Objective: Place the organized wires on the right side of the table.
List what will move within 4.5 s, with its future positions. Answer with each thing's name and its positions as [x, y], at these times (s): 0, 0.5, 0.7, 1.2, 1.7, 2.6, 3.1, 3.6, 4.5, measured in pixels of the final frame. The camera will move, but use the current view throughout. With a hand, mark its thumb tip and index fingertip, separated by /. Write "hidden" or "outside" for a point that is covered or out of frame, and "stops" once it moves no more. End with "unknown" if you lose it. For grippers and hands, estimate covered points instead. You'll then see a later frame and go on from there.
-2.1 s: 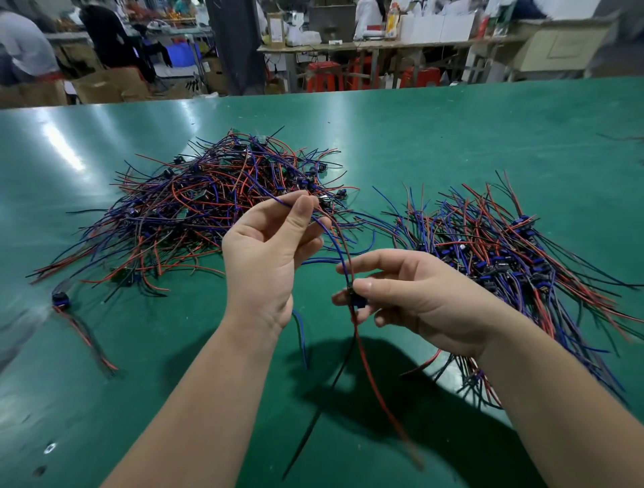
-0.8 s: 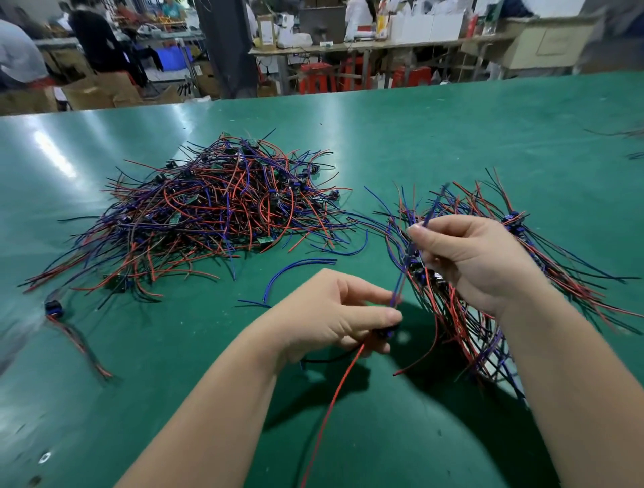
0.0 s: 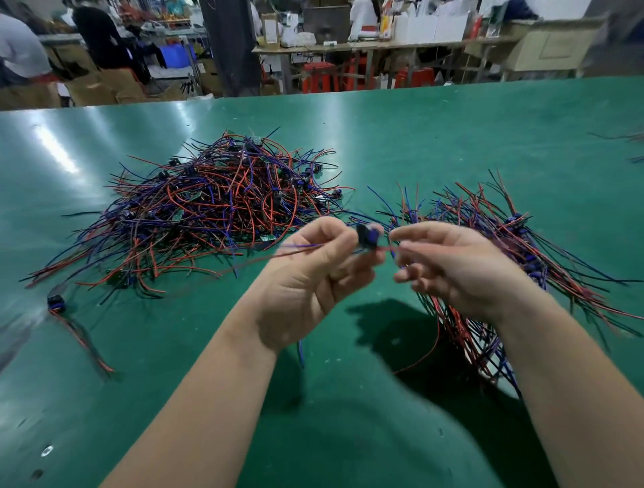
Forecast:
small circuit module with red, blue and black wires: [367, 237] [388, 247] [405, 243] [384, 276] [390, 277] [393, 324] [393, 310] [364, 256] [546, 283]
left hand: [354, 241]/[349, 239] [410, 266]/[386, 262] [375, 273]/[405, 274] [393, 286]/[386, 284] [401, 282]/[393, 277] [401, 335]/[394, 333] [400, 318]/[392, 312] [364, 246]/[373, 266] [313, 235]/[326, 247]
right hand: [394, 245]/[387, 237] [400, 231]/[386, 229] [413, 225]/[405, 224] [380, 255]/[380, 262] [405, 241]/[401, 276] [429, 223]/[426, 219] [543, 191]/[529, 185] [361, 265]/[368, 254] [543, 291]/[542, 287]

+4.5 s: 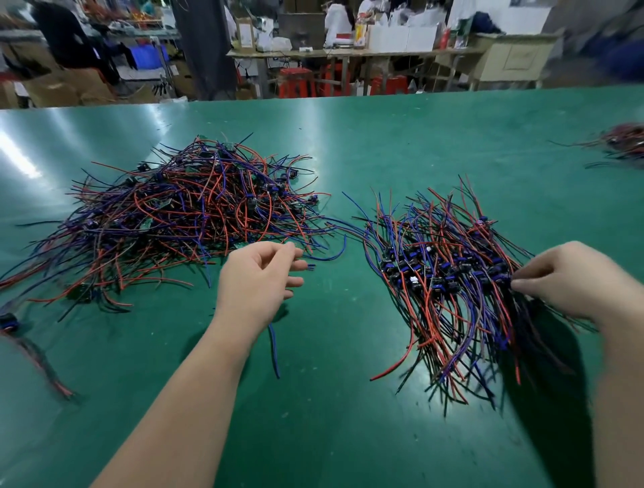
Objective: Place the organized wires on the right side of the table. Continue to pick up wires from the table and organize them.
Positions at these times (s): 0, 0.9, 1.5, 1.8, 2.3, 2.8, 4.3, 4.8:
small circuit module with red, blue and black wires: hidden hidden hidden hidden hidden hidden [170, 102] [302, 184]
left hand: [287, 242]/[300, 254] [216, 231]/[169, 196] [215, 249]/[198, 204] [219, 248]/[201, 215] [253, 260]/[223, 240] [219, 224]/[200, 216] [192, 103]/[186, 110] [307, 177]/[327, 201]
right hand: [509, 291]/[507, 286] [358, 272]/[352, 274] [359, 269]/[350, 272] [356, 268]/[346, 271] [354, 272]/[345, 275] [355, 270]/[344, 270] [355, 265]/[346, 265] [334, 245]/[324, 234]

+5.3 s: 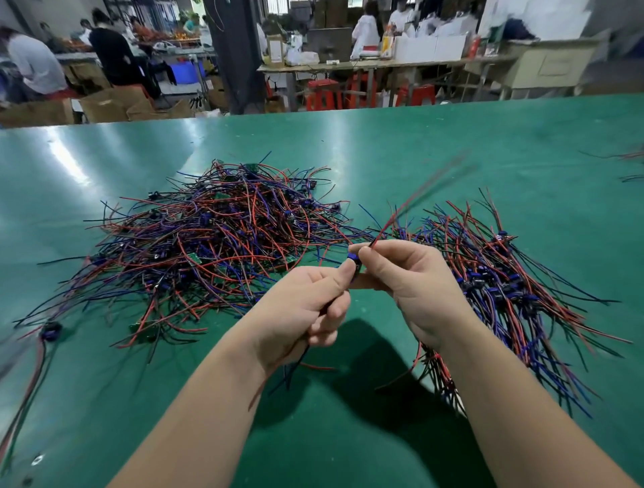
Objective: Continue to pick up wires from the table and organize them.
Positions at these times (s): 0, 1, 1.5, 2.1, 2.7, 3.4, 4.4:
small circuit module with red, blue and black wires: [353, 261] [376, 331] [373, 343] [351, 253] [370, 303] [340, 290] [425, 292]
left hand: [354, 262]/[346, 303] [389, 339]/[385, 341] [378, 356]/[396, 342] [354, 275]/[354, 249] [374, 301]/[371, 313] [354, 286]/[347, 292] [294, 286]/[282, 276]
right hand: [360, 257]/[353, 256] [413, 237]/[418, 230] [428, 221]/[411, 240] [373, 251]/[364, 238] [364, 284]/[361, 281] [364, 256]/[372, 229] [426, 288]/[431, 288]

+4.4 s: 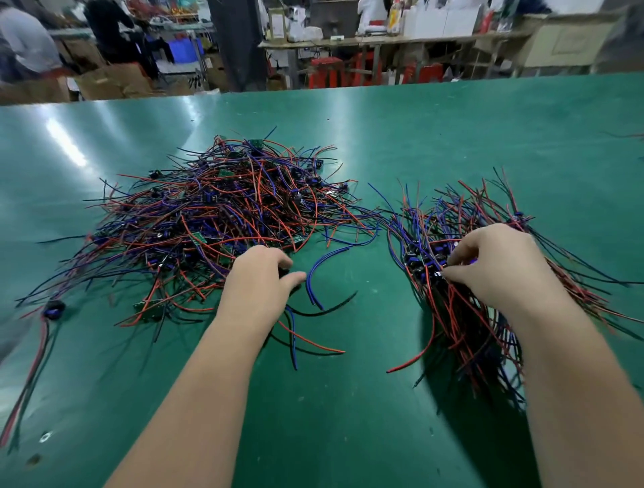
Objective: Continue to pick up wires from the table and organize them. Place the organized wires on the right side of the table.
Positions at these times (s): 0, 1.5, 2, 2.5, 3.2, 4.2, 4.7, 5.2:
small circuit module with red, blue and black wires: hidden [327, 212] [382, 269] [391, 293] [403, 357] [386, 264] [383, 311] [379, 235]
left hand: [302, 266]/[289, 257] [330, 222]/[339, 216] [389, 280]/[400, 284] [397, 305]/[398, 311] [405, 365]/[442, 350] [390, 267]/[384, 264] [395, 318]/[376, 300] [350, 237]/[349, 249]
right hand: [440, 269]/[446, 269] [393, 225]/[375, 215] [376, 248]/[362, 261] [376, 275]/[373, 283] [462, 191]/[427, 212] [381, 246]/[386, 262] [483, 195]/[469, 197] [371, 242]/[371, 228]

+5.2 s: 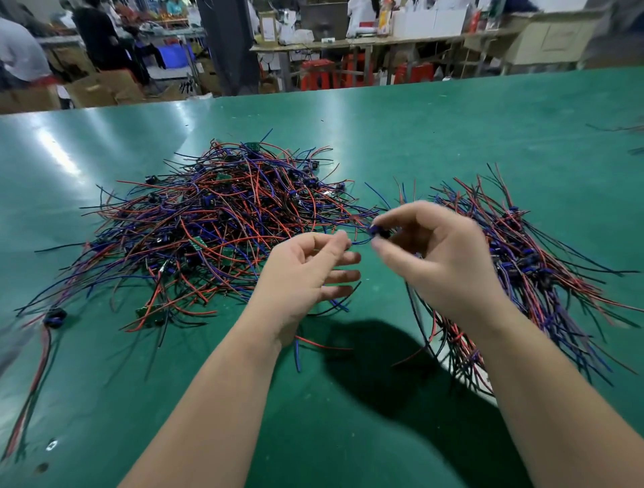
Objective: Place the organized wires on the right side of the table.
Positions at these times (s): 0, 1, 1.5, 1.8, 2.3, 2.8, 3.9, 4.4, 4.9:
small circuit module with red, blue and black wires: [380, 232] [417, 250] hidden hidden hidden hidden hidden hidden hidden
small circuit module with red, blue and black wires: hidden hidden [276, 281] [274, 231] [316, 222] [378, 264] [349, 223] [379, 220] [377, 279]
left hand: [351, 236]/[351, 248] [299, 276]/[301, 264] [288, 277]/[280, 265] [283, 226]/[278, 224] [333, 229]/[282, 200] [389, 275]/[352, 210] [334, 218]/[350, 217] [392, 249]/[379, 252] [387, 265]/[384, 273]
right hand: [372, 239]/[372, 226] [425, 236]/[419, 231] [413, 239]/[404, 236] [404, 234]/[393, 235] [385, 238]/[376, 239] [374, 250]/[369, 249] [389, 272]/[383, 250] [393, 216]/[384, 215] [378, 261]/[376, 267]

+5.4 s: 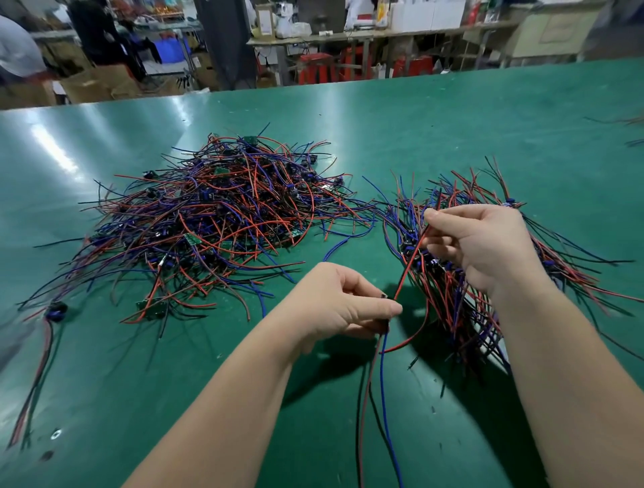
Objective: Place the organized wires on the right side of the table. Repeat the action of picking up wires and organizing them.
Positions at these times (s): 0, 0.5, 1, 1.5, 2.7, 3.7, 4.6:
small circuit module with red, blue and black wires: [384, 314] [371, 319] [348, 273] [363, 241] hidden hidden hidden
small circuit module with red, blue and black wires: hidden hidden hidden hidden [341, 201] [390, 215] [367, 276]
left hand: [398, 313]/[384, 308] [388, 322]/[369, 315] [361, 273]/[345, 276] [336, 220]/[343, 248] [301, 226]/[310, 168] [359, 228]/[365, 256] [356, 225]/[376, 246]
right hand: [421, 212]/[430, 220] [430, 211]/[445, 218] [453, 192]/[419, 208] [353, 249]/[359, 240] [363, 243]/[363, 196] [392, 215]/[392, 203] [360, 263]/[361, 264]

